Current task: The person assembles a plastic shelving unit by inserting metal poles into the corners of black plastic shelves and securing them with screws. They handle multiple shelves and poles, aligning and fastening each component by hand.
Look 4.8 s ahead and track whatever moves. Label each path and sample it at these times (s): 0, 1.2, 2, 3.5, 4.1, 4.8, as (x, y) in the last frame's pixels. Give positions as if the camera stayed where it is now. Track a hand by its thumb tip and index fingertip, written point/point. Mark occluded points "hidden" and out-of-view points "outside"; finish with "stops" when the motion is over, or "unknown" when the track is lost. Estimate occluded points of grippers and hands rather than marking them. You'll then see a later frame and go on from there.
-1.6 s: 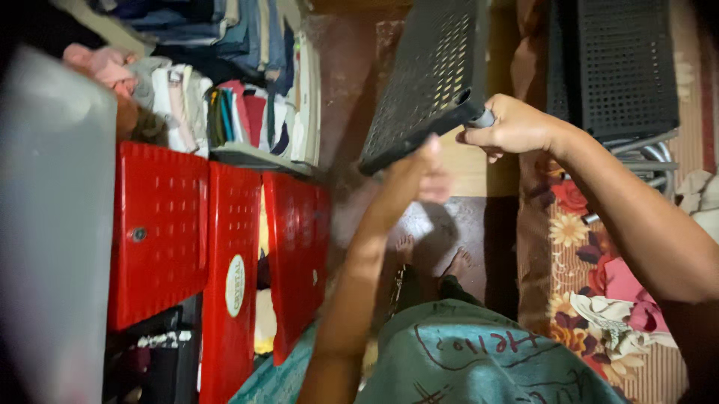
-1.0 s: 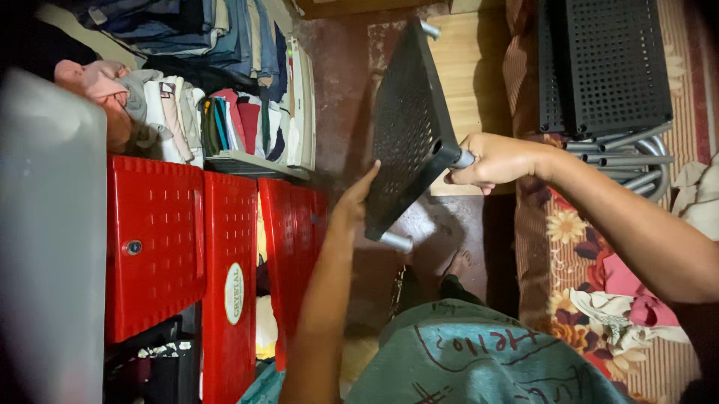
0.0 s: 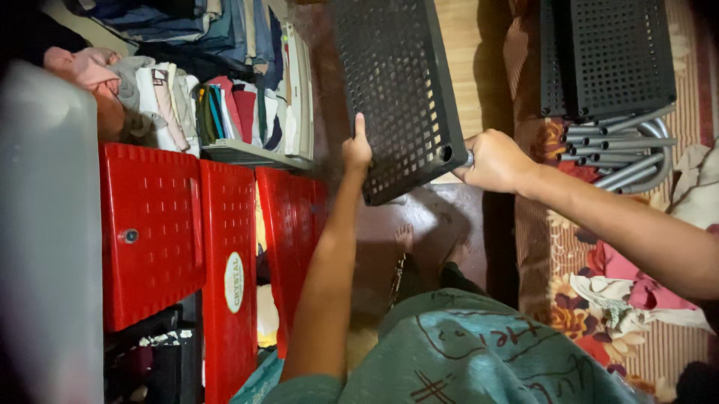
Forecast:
black perforated plastic shelf: (399, 90) (411, 90) (413, 68) (431, 56) (417, 38) (428, 42)
short gray tube leg: (469, 159) (473, 177) hidden (494, 81) (470, 72) (475, 69)
left hand: (360, 116)/(369, 143) (362, 94)/(374, 124) (376, 71)/(391, 78) (442, 97)/(444, 36) (432, 74)/(439, 29) (445, 97)/(428, 48)
right hand: (456, 172)/(458, 167) (455, 195)/(447, 177) (420, 151)/(435, 147) (465, 94)/(466, 95) (450, 80)/(464, 80) (462, 92)/(474, 79)

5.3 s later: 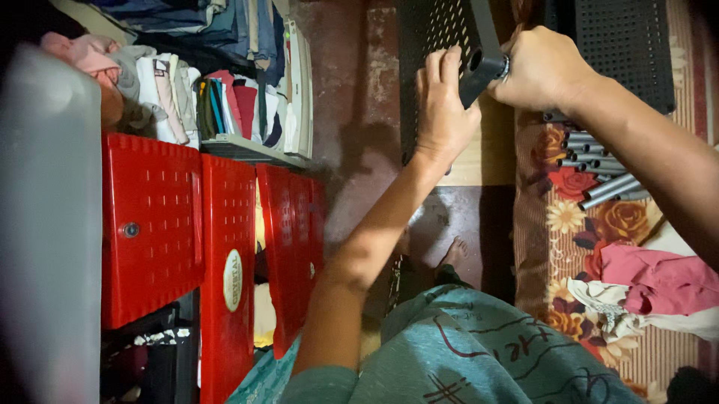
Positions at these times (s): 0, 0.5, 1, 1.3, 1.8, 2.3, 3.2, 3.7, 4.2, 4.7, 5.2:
black perforated plastic shelf: (444, 39) (446, 40) (486, 68) (473, 61) (471, 61) (462, 60) (437, 77) (437, 79) (433, 75) (417, 85) (397, 98)
short gray tube leg: (504, 67) (510, 72) (502, 94) (503, 109) (499, 110) (496, 111) (520, 155) hidden hidden hidden hidden
left hand: (466, 89)/(458, 45) (472, 97)/(467, 52) (466, 113)/(468, 83) (471, 130)/(468, 90) (465, 128)/(465, 86) (459, 126)/(456, 92) (431, 129)/(411, 113) (382, 101)/(392, 122) (386, 113)/(396, 126) (399, 149)/(414, 149) (452, 206)/(463, 195)
right hand: (495, 85)/(506, 71) (499, 83)/(512, 72) (497, 122)/(526, 126) (495, 126)/(516, 130) (492, 122)/(507, 120) (482, 129)/(490, 109) (489, 95)/(481, 88) (501, 100)/(492, 91) (519, 76)/(499, 96) (502, 94)/(501, 115) (504, 89)/(510, 100)

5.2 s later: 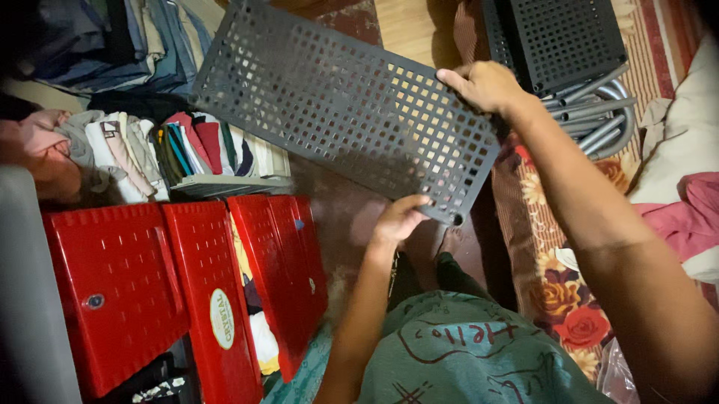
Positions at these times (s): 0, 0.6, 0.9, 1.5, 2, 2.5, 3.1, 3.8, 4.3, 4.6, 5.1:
black perforated plastic shelf: (343, 107) (353, 109) (360, 110) (361, 90) (368, 80) (373, 61) (374, 61) (376, 71) (379, 76) (374, 74) (380, 70)
long gray metal pole: hidden hidden hidden hidden hidden (562, 122) (571, 124) (566, 126) (550, 98) (549, 89) (559, 94)
left hand: (421, 201)/(430, 187) (427, 160)/(430, 156) (438, 159)/(439, 148) (456, 143)/(457, 127) (471, 133)/(466, 118) (477, 123)/(472, 101) (478, 123)/(472, 103) (481, 124)/(474, 99) (492, 129)/(484, 99) (492, 123)/(485, 95) (509, 130)/(505, 102)
right hand: (443, 78)/(455, 85) (458, 121)/(477, 96) (470, 111)/(466, 110) (507, 88)/(486, 96) (514, 124)/(516, 134) (527, 128)/(549, 123) (548, 122)/(562, 123) (546, 120)/(584, 127) (535, 120)/(539, 112) (550, 116)/(546, 107) (550, 125)/(546, 120)

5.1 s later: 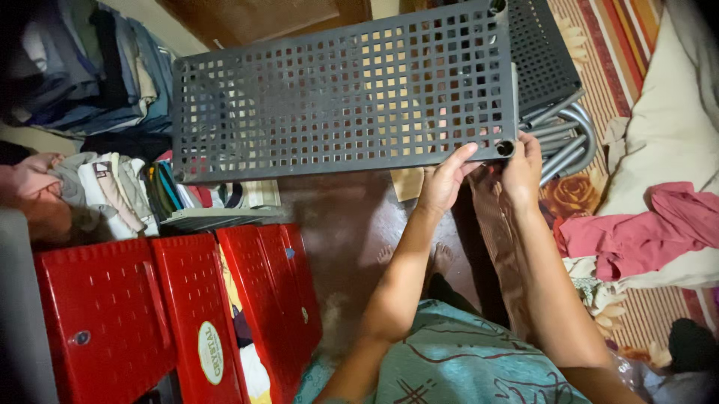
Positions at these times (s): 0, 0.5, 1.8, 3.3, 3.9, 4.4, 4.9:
black perforated plastic shelf: (344, 99) (335, 90) (357, 123) (325, 59) (324, 66) (334, 61) (347, 54)
long gray metal pole: (516, 110) hidden (522, 82) (534, 45) (514, 46) (507, 58) (483, 56)
left hand: (469, 148)/(463, 121) (451, 154)/(444, 121) (444, 180)/(449, 159) (415, 147)/(418, 117) (371, 117)/(382, 96) (367, 131)/(368, 103) (377, 103)/(374, 77)
right hand: (512, 139)/(508, 134) (500, 138)/(489, 136) (491, 102)/(480, 111) (508, 78)/(510, 74) (482, 70)/(468, 73) (461, 99)/(447, 94) (495, 86)/(497, 97)

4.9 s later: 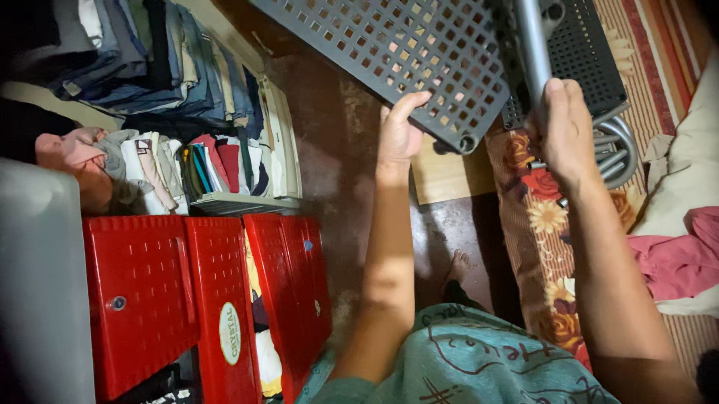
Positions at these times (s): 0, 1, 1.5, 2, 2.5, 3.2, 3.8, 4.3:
black perforated plastic shelf: (399, 45) (394, 43) (403, 49) (406, 56) (414, 59) (419, 59) (419, 62) (424, 62)
long gray metal pole: (536, 56) (540, 108) (571, 104) (589, 76) (554, 102) (535, 120) (531, 126) (519, 119)
left hand: (422, 95)/(421, 69) (407, 90)/(409, 66) (410, 92)/(412, 67) (407, 94)/(406, 67) (410, 92)/(411, 68) (411, 93)/(413, 69) (409, 95)/(409, 69) (415, 97)/(414, 75)
right hand: (543, 87)/(542, 99) (572, 115)/(577, 94) (605, 92)/(612, 78) (627, 75)/(624, 78) (579, 93)/(593, 76) (555, 124)/(569, 96) (565, 133)/(569, 94) (553, 119)/(543, 99)

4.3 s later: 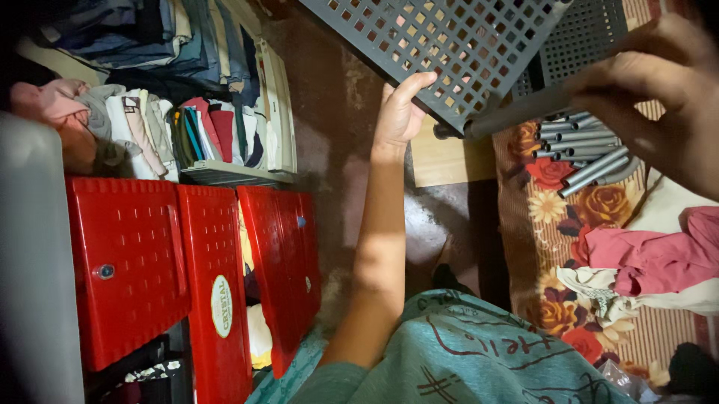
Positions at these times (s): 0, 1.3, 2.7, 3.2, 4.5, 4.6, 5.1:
black perforated plastic shelf: (440, 39) (433, 10) (436, 20) (445, 25) stops
long gray metal pole: (545, 103) (495, 49) (486, 61) (501, 70) stops
left hand: (428, 76)/(428, 53) (415, 29)/(418, 9) (413, 37)/(413, 19) (419, 38)/(421, 22) (419, 34)/(419, 18) stops
right hand: (581, 105)/(574, 82) (503, 50)/(535, 15) (520, 48)/(501, 33) (519, 84)/(553, 59) (558, 63)/(545, 36) (562, 70)/(567, 50) (548, 62)/(535, 37)

